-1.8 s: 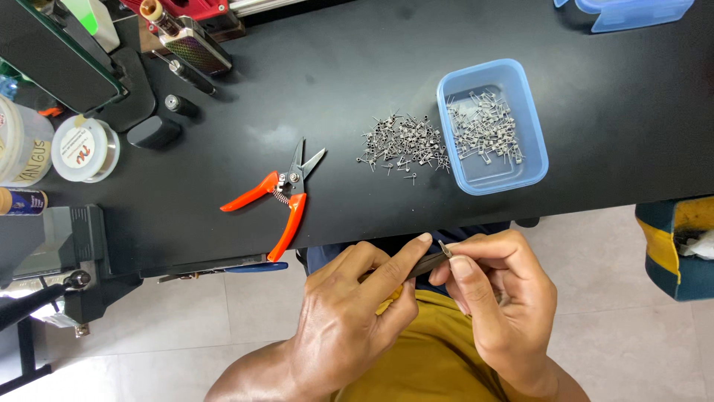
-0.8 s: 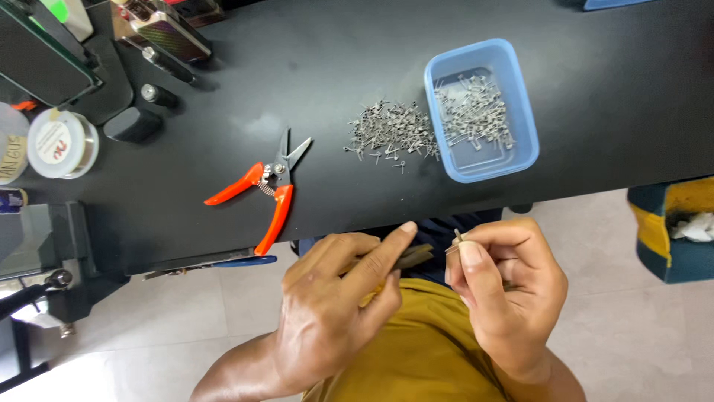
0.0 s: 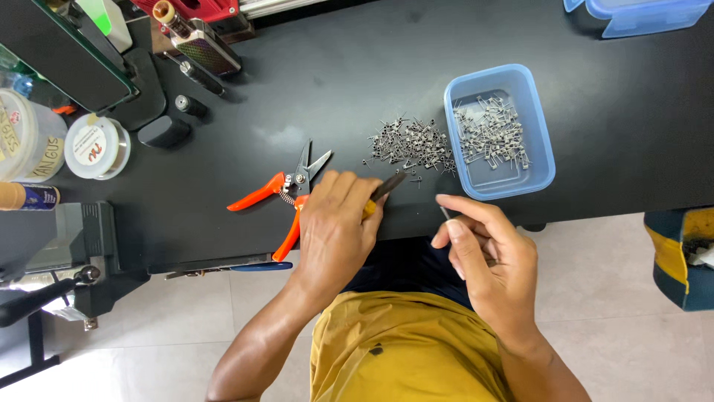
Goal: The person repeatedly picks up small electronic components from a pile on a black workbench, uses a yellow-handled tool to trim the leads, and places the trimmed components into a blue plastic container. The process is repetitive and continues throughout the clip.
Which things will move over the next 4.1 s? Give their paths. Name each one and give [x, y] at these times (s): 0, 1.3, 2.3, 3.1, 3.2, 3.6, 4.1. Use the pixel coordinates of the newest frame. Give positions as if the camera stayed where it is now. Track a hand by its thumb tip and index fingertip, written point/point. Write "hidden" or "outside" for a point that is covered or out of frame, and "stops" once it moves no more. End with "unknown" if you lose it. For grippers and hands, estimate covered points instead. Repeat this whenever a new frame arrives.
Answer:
yellow-handled flat pliers: [377, 200] [391, 250] [400, 253] [421, 274] [422, 278] [407, 274] [411, 279]
black-handled coiling rod: [464, 237] [466, 258] [485, 256] [491, 269] [493, 273] [483, 285] [481, 269]
small wire coil: hidden [432, 239] [450, 231] [466, 244] [467, 248] [459, 255] [466, 248]
left hand: [382, 192]/[375, 193] [422, 246]/[424, 241] [419, 251]/[421, 233] [416, 271]/[433, 231] [419, 278]/[432, 239] [414, 271]/[433, 237] [409, 270]/[430, 239]
right hand: [451, 225]/[440, 199] [440, 241]/[448, 232] [463, 243]/[462, 224] [469, 251]/[487, 244] [472, 256]/[488, 246] [474, 258]/[466, 260] [479, 259]/[472, 251]

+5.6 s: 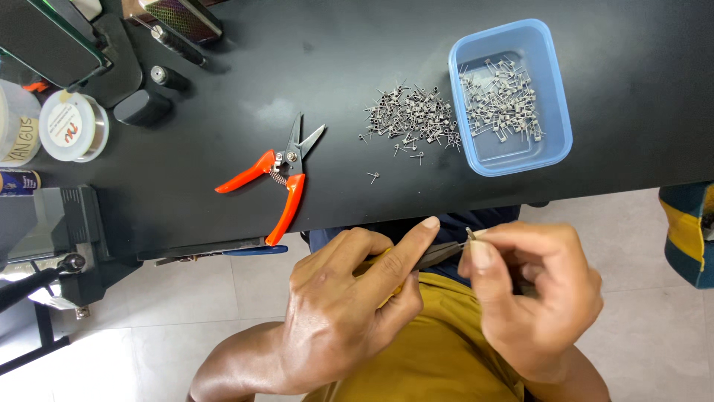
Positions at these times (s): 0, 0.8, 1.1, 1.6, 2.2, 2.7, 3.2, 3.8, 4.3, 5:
yellow-handled flat pliers: [415, 268] [376, 204] [385, 223] [412, 248] [411, 266] [408, 264] [424, 271] [419, 261] [354, 200] [345, 172]
black-handled coiling rod: [493, 264] [456, 230] [467, 244] [494, 249] [491, 277] [489, 252] [489, 276] [500, 260] [529, 212] [481, 211]
small wire coil: [374, 175] [409, 211] [425, 227] [456, 221] [467, 243] [474, 228] [470, 241] [476, 231] [528, 181] hidden
left hand: [395, 254]/[427, 224] [405, 206]/[405, 206] [415, 223]/[415, 220] [411, 246]/[430, 205] [412, 257]/[436, 224] [403, 257]/[427, 224] [417, 259]/[444, 229] [402, 248]/[432, 217] [364, 191]/[375, 166] [342, 194]/[361, 150]
right hand: [480, 241]/[485, 239] [431, 220]/[429, 217] [426, 235]/[436, 207] [466, 227]/[470, 215] [484, 249]/[474, 244] [490, 241]/[479, 231] [485, 248]/[477, 243] [482, 240]/[494, 233] [539, 186]/[530, 183] [468, 203]/[458, 172]

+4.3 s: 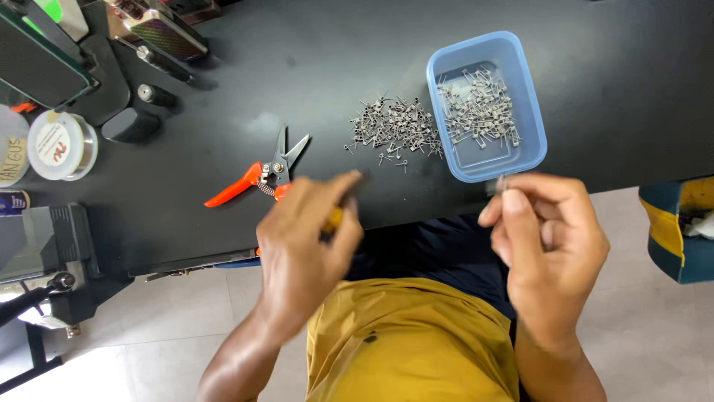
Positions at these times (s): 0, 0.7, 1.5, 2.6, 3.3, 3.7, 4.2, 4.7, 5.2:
yellow-handled flat pliers: [338, 210] [330, 182] [350, 215] [387, 248] [387, 260] [384, 266] [399, 274] [392, 272] [388, 277]
black-handled coiling rod: [507, 216] [461, 216] [429, 229] [461, 250] [462, 269] [465, 250] [462, 267] stops
small wire coil: hidden hidden [380, 198] [423, 221] [434, 232] [448, 225] [441, 243] [444, 238] [452, 245]
left hand: [348, 200]/[357, 176] [328, 204]/[345, 160] [370, 205]/[370, 201] [387, 249]/[400, 211] [395, 256]/[408, 222] [382, 263]/[398, 227] [389, 265]/[411, 233] [380, 262]/[402, 232] [374, 264]/[403, 240]
right hand: [514, 191]/[506, 188] [449, 209]/[438, 179] [412, 221]/[390, 198] [431, 228]/[433, 216] [449, 237]/[443, 241] [465, 239]/[451, 225] [451, 250]/[449, 245] [455, 237]/[450, 242] [463, 248]/[460, 248]

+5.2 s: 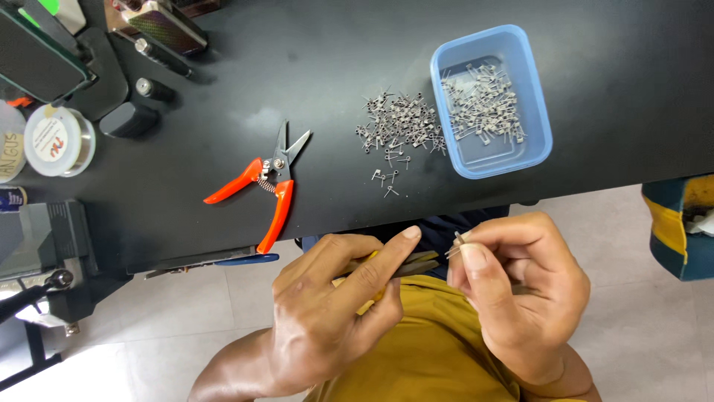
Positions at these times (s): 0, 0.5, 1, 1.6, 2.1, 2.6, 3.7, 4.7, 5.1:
yellow-handled flat pliers: [394, 274] [384, 200] [385, 251] [394, 245] [407, 269] [394, 264] [403, 272] [366, 191] [386, 240]
black-handled coiling rod: [473, 265] [469, 222] [449, 238] [478, 245] [486, 257] [469, 271] [475, 271] [492, 215] [442, 249]
small wire coil: [390, 190] [403, 202] [415, 216] [440, 214] [456, 231] [447, 236] [455, 241] hidden hidden
small wire coil: [377, 174] [377, 174] [377, 174] [377, 174] [377, 174] [377, 174] [377, 174] [396, 201] [405, 213]
left hand: [379, 260]/[410, 236] [383, 192]/[382, 191] [401, 223]/[407, 217] [397, 243]/[410, 205] [404, 265]/[418, 227] [404, 260]/[416, 224] [393, 258]/[421, 233] [374, 186]/[371, 171] [389, 221]/[397, 208]
right hand: [471, 244]/[468, 244] [456, 212]/[448, 177] [426, 222]/[409, 207] [449, 222]/[451, 209] [465, 241]/[476, 226] [460, 242]/[453, 238] [466, 239]/[457, 250] [482, 197]/[489, 152] [422, 220]/[397, 204]

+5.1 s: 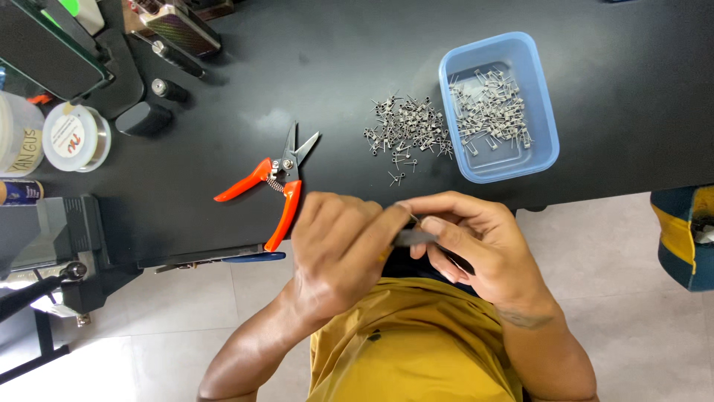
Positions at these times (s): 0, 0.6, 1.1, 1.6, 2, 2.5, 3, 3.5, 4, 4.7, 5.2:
yellow-handled flat pliers: [393, 241] [400, 247] [402, 269] [398, 266] [411, 270] [407, 270] [397, 262] [381, 188] [393, 249] [392, 237] [409, 262]
black-handled coiling rod: [448, 252] [482, 251] [482, 264] [483, 254] [478, 263] [480, 271] [484, 255] [466, 226] [451, 241] [494, 236] [493, 258]
small wire coil: [412, 216] [443, 223] [453, 236] [466, 230] [457, 240] [458, 239] [473, 232] hidden hidden hidden hidden
small wire coil: hidden hidden hidden hidden hidden hidden hidden hidden [418, 210] [455, 207] [458, 229]
left hand: [396, 223]/[404, 210] [403, 245]/[418, 207] [408, 265]/[422, 227] [400, 260]/[415, 225] [409, 260]/[431, 227] [402, 260]/[428, 231] [394, 256]/[416, 224] [388, 182]/[383, 179] [396, 218]/[409, 217] [405, 239]/[414, 201] [413, 260]/[429, 223]
right hand: [428, 223]/[404, 207] [449, 225]/[451, 215] [465, 242]/[462, 230] [481, 243]/[471, 231] [469, 250]/[465, 242] [470, 235]/[463, 250] [484, 236]/[480, 239] [456, 215]/[442, 181] [433, 222]/[416, 204] [465, 214]/[463, 203] [468, 240]/[478, 228]

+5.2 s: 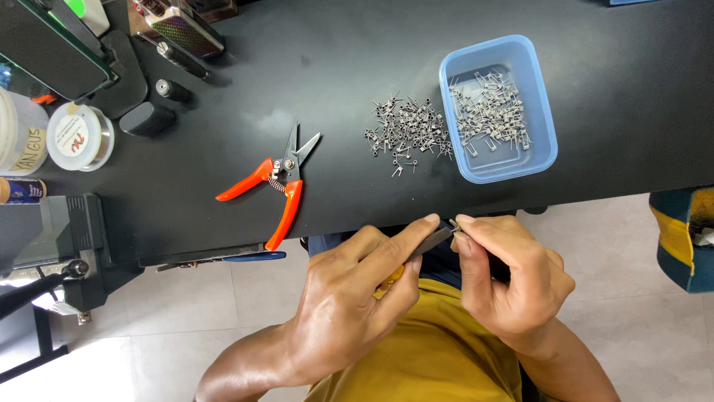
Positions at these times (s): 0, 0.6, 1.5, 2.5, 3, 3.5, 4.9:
yellow-handled flat pliers: [407, 260] [402, 266] [422, 276] [406, 265] [271, 227] [391, 286] [334, 250]
orange-handled snips: [282, 178] [282, 178] [282, 178] [282, 178] [292, 205] [410, 273] [356, 221]
black-handled coiling rod: [491, 257] [482, 276] [491, 282] [492, 266] [519, 277] [482, 257] [495, 251]
small wire coil: [456, 228] [456, 239] [472, 250] [481, 241] [530, 242] [510, 213] hidden
left hand: [411, 258]/[427, 221] [410, 264]/[426, 228] [412, 266]/[438, 242] [398, 258]/[420, 227] [298, 219]/[287, 183] [423, 301]/[425, 234] [378, 238]/[352, 190]
right hand: [466, 239]/[476, 227] [471, 244]/[462, 245] [486, 249]/[476, 260] [493, 249]/[492, 250] [547, 251]/[538, 254] [499, 221]/[507, 230] [502, 206]/[505, 210]

